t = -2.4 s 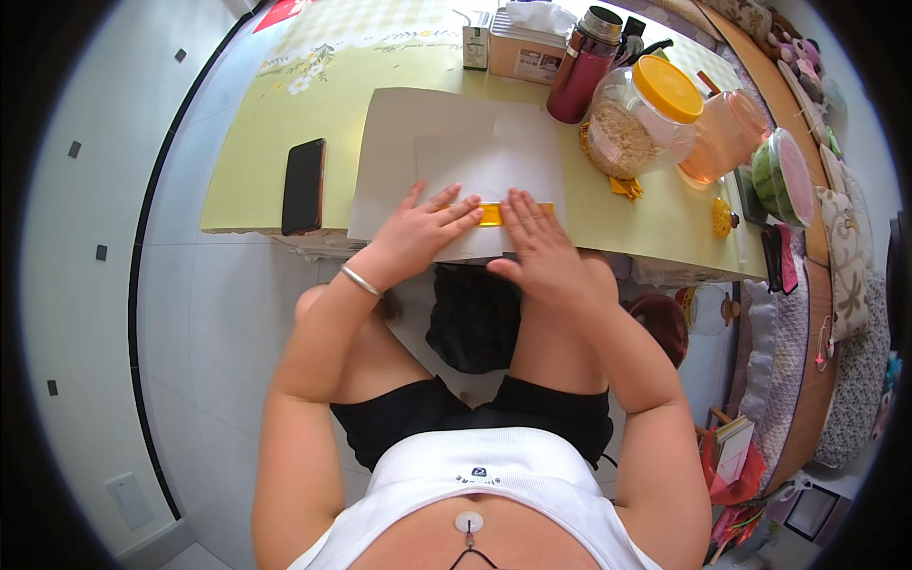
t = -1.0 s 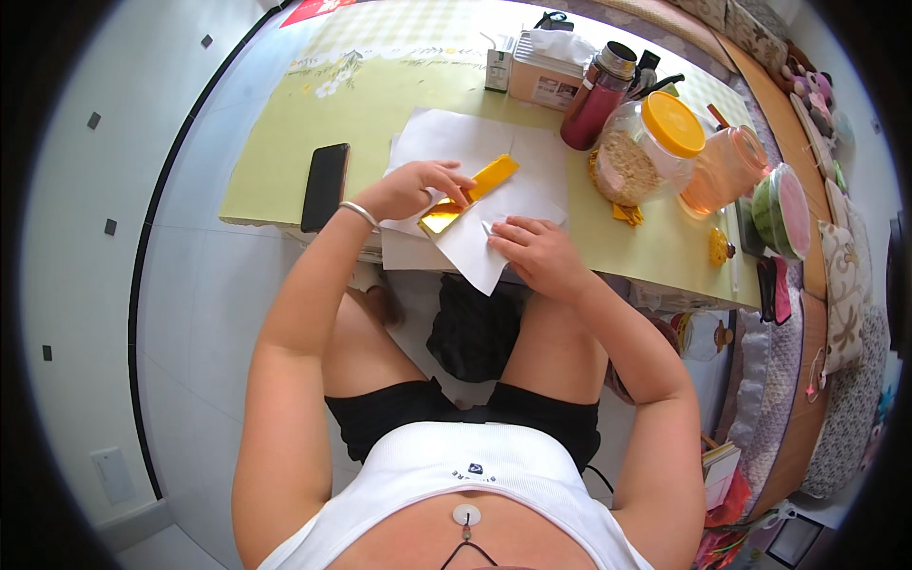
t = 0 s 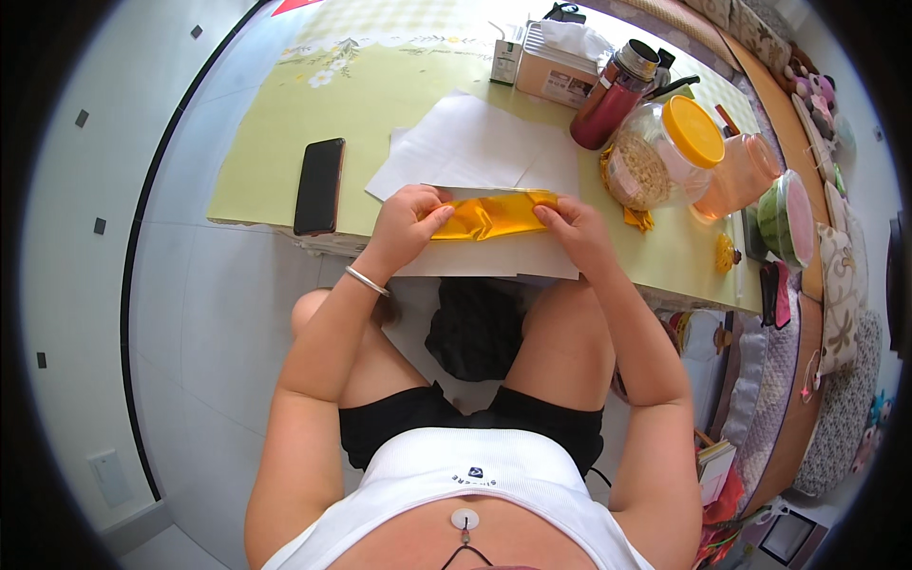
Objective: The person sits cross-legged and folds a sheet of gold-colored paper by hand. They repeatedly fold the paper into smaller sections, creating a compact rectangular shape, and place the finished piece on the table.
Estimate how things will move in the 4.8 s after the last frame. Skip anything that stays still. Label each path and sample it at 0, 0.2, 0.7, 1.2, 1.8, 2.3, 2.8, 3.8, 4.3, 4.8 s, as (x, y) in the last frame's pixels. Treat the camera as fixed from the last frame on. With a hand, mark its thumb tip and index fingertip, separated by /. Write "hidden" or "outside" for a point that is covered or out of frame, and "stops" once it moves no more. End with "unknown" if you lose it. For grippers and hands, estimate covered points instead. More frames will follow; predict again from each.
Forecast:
gold foil paper sheet: (492, 215) (487, 208) (491, 207) (486, 204) (486, 205) (483, 208) (480, 194) (483, 188) (483, 187) (479, 212)
left hand: (450, 213)/(441, 213) (451, 198)/(438, 202) (450, 193)/(438, 194) (479, 236)/(476, 204) (498, 273)/(496, 216) (454, 275)/(441, 209) (499, 235)/(494, 235) (497, 215)/(486, 222) (495, 210)/(483, 219) (439, 238)/(451, 213)
right hand: (535, 215)/(543, 221) (533, 208)/(545, 212) (532, 207)/(542, 209) (529, 206)/(539, 208) (525, 211)/(544, 182) (537, 246)/(534, 218) (523, 242)/(524, 239) (513, 241)/(512, 209) (485, 268)/(505, 206) (501, 285)/(492, 229)

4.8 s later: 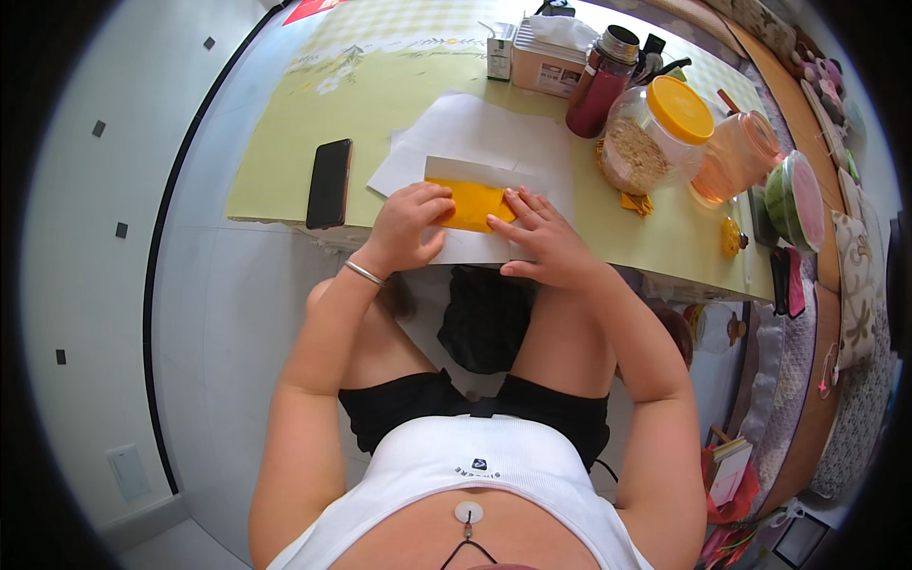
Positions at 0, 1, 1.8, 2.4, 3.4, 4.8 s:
gold foil paper sheet: (477, 201) (478, 208) (483, 210) (480, 217) (491, 217) (484, 220)
left hand: (440, 227)/(450, 203) (439, 215)/(439, 185) (451, 202)/(444, 166) (459, 223)/(457, 212) (466, 207)/(471, 196) (463, 247)/(459, 216)
right hand: (502, 271)/(491, 217) (474, 234)/(488, 230) (477, 228)/(469, 203) (500, 211)/(498, 186) (512, 199)/(499, 191) (516, 218)/(509, 196)

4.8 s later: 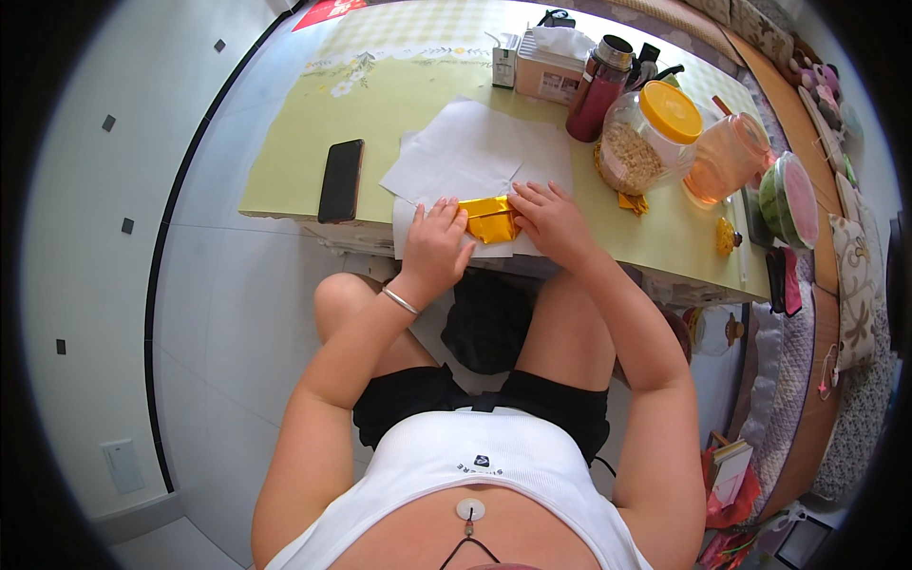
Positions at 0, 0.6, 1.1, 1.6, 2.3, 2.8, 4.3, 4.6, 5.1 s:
gold foil paper sheet: (489, 218) (501, 227) (497, 212) (486, 200) (485, 171) (484, 171) (482, 193) (490, 191) (488, 182)
left hand: (468, 243)/(465, 213) (472, 220)/(471, 198) (459, 196)/(463, 182) (431, 175)/(441, 151) (429, 172)/(432, 163) (429, 172)/(433, 168) (433, 173)/(441, 170) (434, 171)/(440, 166) (429, 164)/(427, 161)
right hand: (519, 217)/(513, 196) (533, 226)/(536, 211) (532, 207)/(532, 200) (548, 196)/(536, 175) (544, 179)/(541, 166) (539, 176)/(538, 163) (542, 188)/(540, 177) (545, 182)/(545, 172) (545, 178)/(549, 169)

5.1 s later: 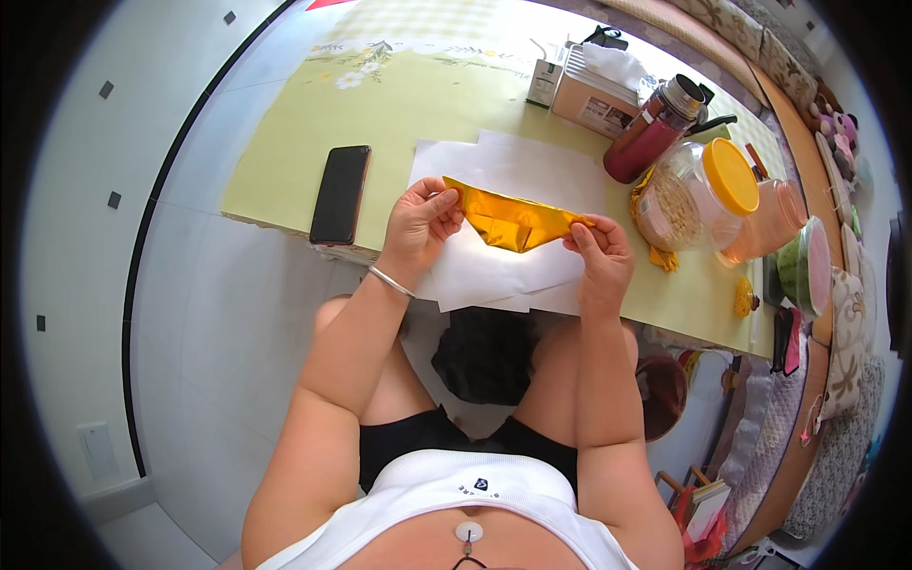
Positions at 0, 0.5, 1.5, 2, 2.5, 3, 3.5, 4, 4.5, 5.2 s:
gold foil paper sheet: (514, 221) (513, 218) (516, 212) (512, 218) (532, 214) (590, 254) (660, 294) (665, 290) (667, 298) (667, 298)
gold foil paper sheet: (492, 256) (492, 256) (492, 256) (492, 256) (492, 256) (477, 205) stops
left hand: (446, 190)/(444, 185) (445, 192)/(445, 187) (453, 194)/(456, 189) (457, 201)/(460, 195) (486, 239)/(480, 199) (486, 238)/(457, 186) (481, 237)/(461, 196) (475, 236)/(458, 198) (476, 235)/(459, 198) (484, 295)/(476, 217)
right hand: (579, 225)/(584, 214) (580, 227)/(582, 220) (576, 223)/(573, 220) (571, 224)/(569, 223) (592, 225)/(591, 223) (648, 251)/(647, 251) (696, 291)/(714, 280) (628, 302)/(646, 275) (683, 292)/(699, 272) (568, 278)/(572, 245)

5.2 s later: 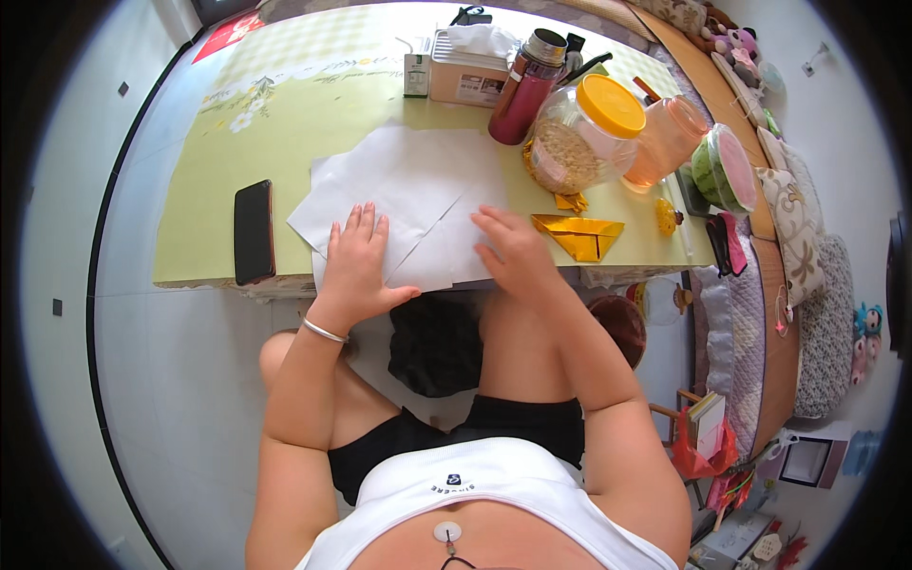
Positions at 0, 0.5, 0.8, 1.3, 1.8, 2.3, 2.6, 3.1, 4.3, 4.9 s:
gold foil paper sheet: (378, 204) (386, 218) (394, 248) (419, 249) (435, 227) (435, 227) (435, 227) (441, 227) (429, 228) (424, 231)
left hand: (410, 287)/(381, 216) (399, 285)/(396, 242) (359, 228)/(357, 213) (380, 278)/(387, 245) (378, 241)/(368, 218) (376, 239)/(370, 216) (374, 239)/(372, 218) (390, 233)/(402, 212) (387, 224)/(373, 198) (367, 221)/(365, 223)
right hand: (482, 247)/(476, 216) (433, 279)/(405, 230) (438, 279)/(412, 256) (478, 250)/(465, 241) (485, 242)/(503, 246) (488, 240)/(504, 246) (489, 237)/(503, 242) (487, 232)/(499, 212) (470, 236)/(476, 206) (486, 206)/(480, 209)

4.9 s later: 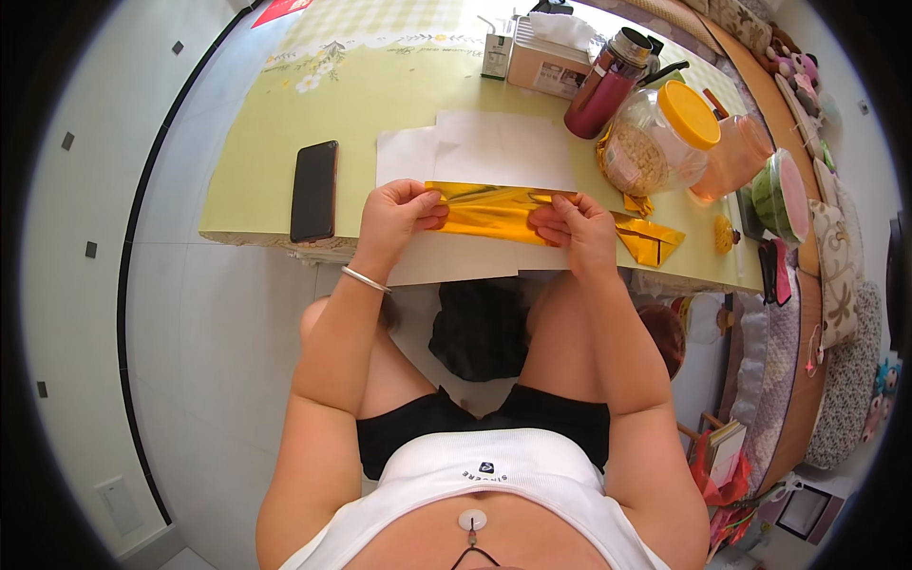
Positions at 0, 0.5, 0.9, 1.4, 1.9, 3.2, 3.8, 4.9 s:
gold foil paper sheet: (492, 212) (492, 228) (489, 211) (489, 215) (488, 230) (495, 217) stops
left hand: (435, 195)/(433, 197) (434, 212)/(425, 216) (433, 198)/(429, 202) (435, 207)/(431, 212) (430, 227)/(416, 229) (437, 225)/(422, 229) (435, 224)/(433, 207) (445, 240)/(448, 222)
right hand: (557, 196)/(550, 198) (554, 223)/(551, 233) (553, 196)/(549, 204) (553, 200)/(550, 212) (546, 213)/(548, 227) (553, 211)/(552, 219) (548, 218)/(558, 219) (543, 228)/(542, 222)

